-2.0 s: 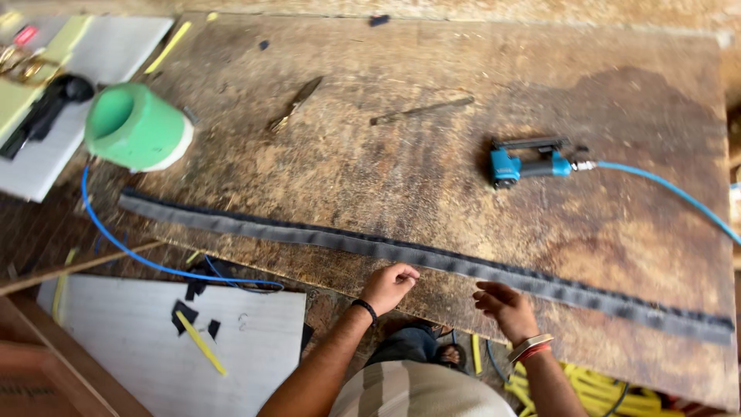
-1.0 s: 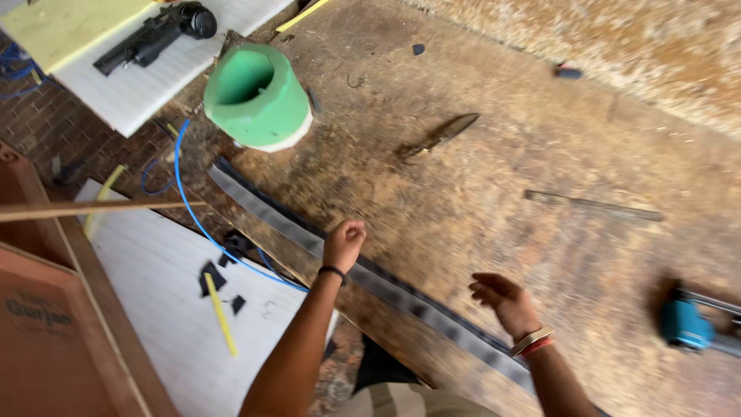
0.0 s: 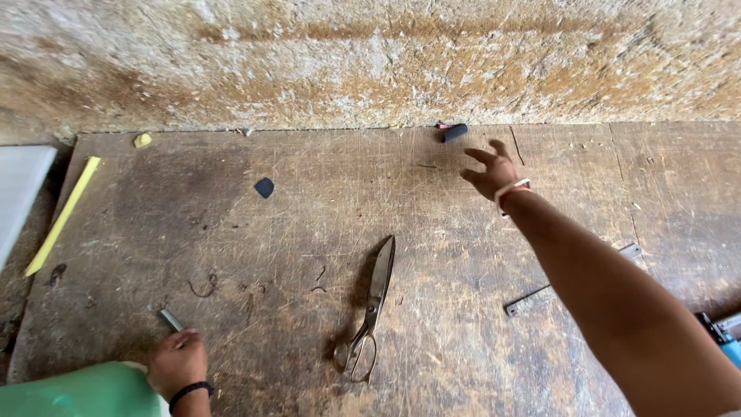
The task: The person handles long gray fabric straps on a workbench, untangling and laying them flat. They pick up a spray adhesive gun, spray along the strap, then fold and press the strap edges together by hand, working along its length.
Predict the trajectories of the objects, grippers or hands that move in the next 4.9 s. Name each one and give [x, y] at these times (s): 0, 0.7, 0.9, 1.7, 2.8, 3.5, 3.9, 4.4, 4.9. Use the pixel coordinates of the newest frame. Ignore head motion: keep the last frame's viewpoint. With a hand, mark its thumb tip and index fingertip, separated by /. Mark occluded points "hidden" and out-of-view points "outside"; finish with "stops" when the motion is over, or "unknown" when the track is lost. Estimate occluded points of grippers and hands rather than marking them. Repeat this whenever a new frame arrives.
small dark fabric scrap: [454, 132] [438, 135] [434, 136] outside outside outside outside outside outside
silver strip of staples: [171, 320] [328, 330] [386, 327] hidden hidden hidden hidden hidden outside
left hand: [193, 330]/[191, 331] [327, 339]/[333, 325] [383, 329]/[392, 318] outside outside outside outside outside outside
right hand: [460, 174]/[468, 152] [439, 162]/[446, 146] [435, 155]/[437, 144] outside outside outside outside outside outside

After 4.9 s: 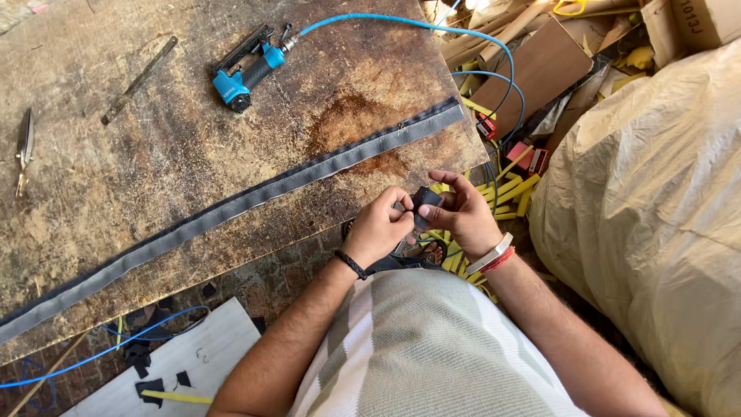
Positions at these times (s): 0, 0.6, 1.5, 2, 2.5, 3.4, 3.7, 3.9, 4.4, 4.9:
long gray fabric strap: [185, 232] [185, 232] [258, 182] [365, 168] [382, 158] [383, 150] [387, 155] stops
small dark fabric scrap: [425, 203] [425, 166] [422, 156] [403, 146] [413, 153] [417, 143] [408, 154] [409, 155] [416, 155] [419, 156]
silver strip of staples: [399, 207] [403, 196] hidden hidden [416, 178] hidden hidden hidden hidden hidden
left hand: [410, 216]/[407, 208] [407, 176]/[412, 177] [400, 146]/[401, 149] [398, 160]/[406, 157] stops
right hand: [425, 209]/[431, 175] [420, 172]/[418, 171] [420, 161]/[428, 156] [405, 154]/[410, 146] [416, 153]/[419, 153] [419, 149]/[423, 142] [406, 162]/[412, 149] [410, 162]/[414, 153] [416, 162]/[424, 159] [408, 157]/[420, 157]

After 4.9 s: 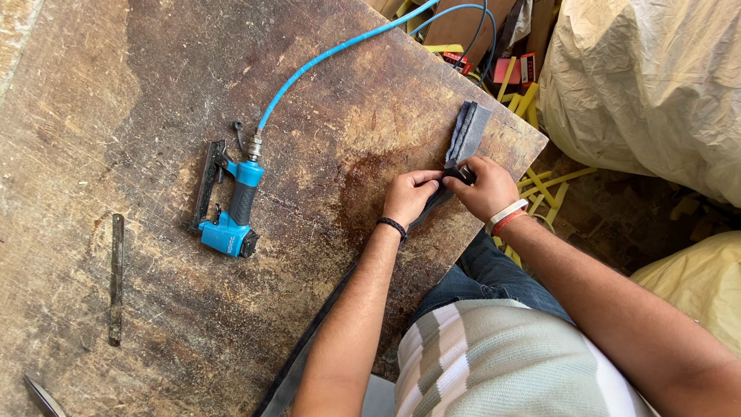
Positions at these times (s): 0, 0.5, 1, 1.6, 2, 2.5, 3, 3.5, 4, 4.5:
long gray fabric strap: [434, 200] [436, 198] [434, 199] [373, 256] [373, 256] [373, 256] [373, 256] [373, 256] [422, 205] [426, 206]
small dark fabric scrap: [462, 175] [465, 176] [462, 165] [329, 144] [348, 152] [342, 162] [392, 158] [448, 153] [447, 158] [442, 170]
silver strip of staples: hidden [469, 163] [460, 147] [352, 124] [366, 129] [349, 136] stops
left hand: [437, 183]/[443, 173] [436, 182]/[440, 173] [432, 179]/[436, 173] [400, 174]/[402, 178] [340, 154]/[349, 156] [335, 168]/[336, 163] [366, 160]/[373, 151] [418, 165]/[422, 155] [436, 175]/[437, 169] [435, 179]/[439, 175]
right hand: [453, 183]/[463, 174] [465, 167]/[470, 173] [459, 154]/[455, 146] [336, 140]/[330, 133] [353, 143]/[349, 140] [350, 145]/[340, 157] [410, 151]/[400, 146] [458, 160]/[454, 154] [457, 165]/[460, 157] [452, 171]/[454, 165]

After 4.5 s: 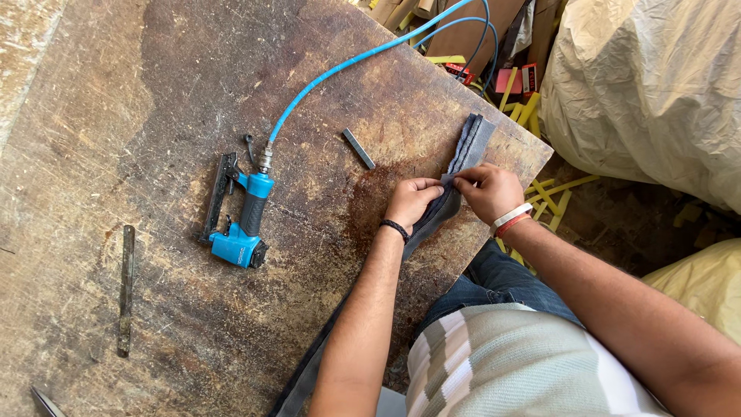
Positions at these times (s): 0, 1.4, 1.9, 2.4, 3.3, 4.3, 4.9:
long gray fabric strap: [433, 215] [430, 219] [425, 221] [435, 217] [479, 222] [493, 213] [495, 229]
small dark fabric scrap: [449, 181] [361, 136] [322, 126] stops
left hand: [441, 189]/[445, 185] [435, 189]/[439, 182] [433, 190]/[429, 179] [436, 199]/[432, 184] [490, 161]/[492, 158] [509, 166]/[509, 157] [509, 201]/[496, 191]
right hand: [458, 181]/[460, 175] [411, 144]/[400, 136] [437, 191]/[448, 184] [467, 166]/[467, 167] [493, 192]/[481, 183] [537, 154]/[528, 138] [546, 145]/[547, 114]

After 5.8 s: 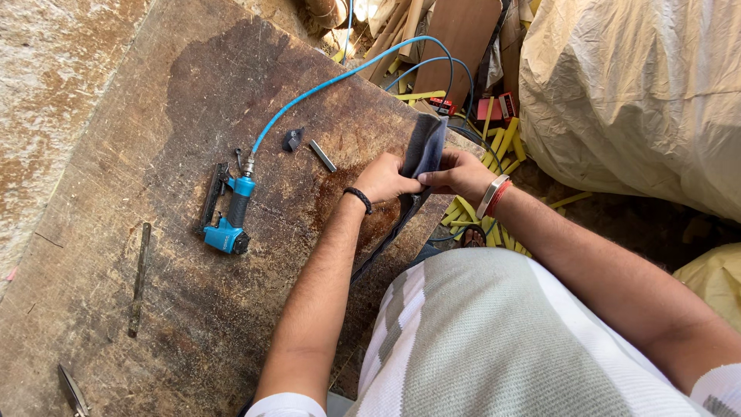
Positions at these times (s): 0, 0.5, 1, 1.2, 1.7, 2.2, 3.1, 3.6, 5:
long gray fabric strap: [410, 208] [408, 216] [398, 221] [396, 221] [400, 218] [400, 219] [393, 215] [397, 219] [404, 237]
left hand: [418, 187]/[416, 181] [408, 200]/[412, 187] [410, 212]/[407, 194] [406, 206]/[403, 198] [406, 196]/[398, 189] [396, 182]/[391, 183] [396, 199]/[404, 194] [404, 202]/[407, 198] [420, 227]/[414, 222]
right hand: [423, 178]/[419, 165] [426, 184]/[419, 177] [428, 174]/[421, 163] [424, 172]/[419, 164] [422, 186]/[421, 173] [416, 188]/[415, 171] [423, 185]/[417, 176] [427, 188]/[418, 178] [455, 127]/[450, 131]

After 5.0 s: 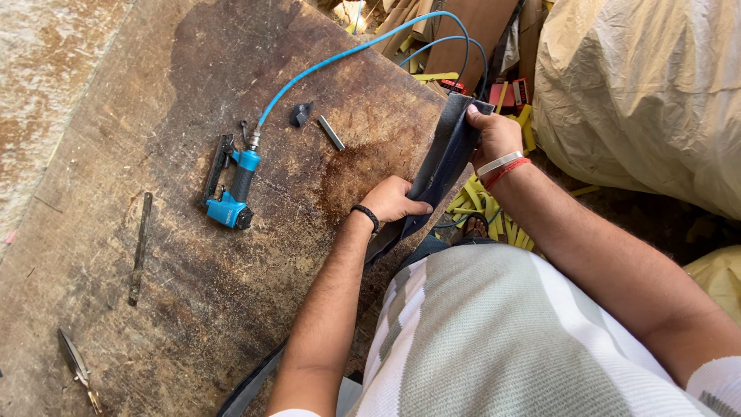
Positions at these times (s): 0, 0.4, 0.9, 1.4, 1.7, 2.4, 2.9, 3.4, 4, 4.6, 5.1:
long gray fabric strap: [411, 220] [399, 216] [392, 218] [389, 237] [392, 249] [383, 285] [346, 283] [352, 283] [348, 293] [340, 300] [338, 307]
left hand: [428, 211]/[422, 206] [410, 202]/[409, 197] [409, 200]/[406, 199] [411, 224]/[405, 218] [408, 240]/[401, 232] [403, 274]/[391, 257] [365, 263]/[357, 251] [369, 261]/[367, 259] [369, 278]/[362, 269] [357, 289]/[353, 279] [358, 292]/[354, 283]
right hand: [472, 109]/[466, 113] [503, 73]/[483, 101] [414, 165]/[413, 165] [428, 164]/[429, 165] [433, 170]/[432, 168] [464, 134]/[464, 131] [431, 121]/[413, 130] [361, 248]/[365, 247] [379, 203]/[382, 205] [367, 221]/[360, 235] [374, 212]/[375, 214]

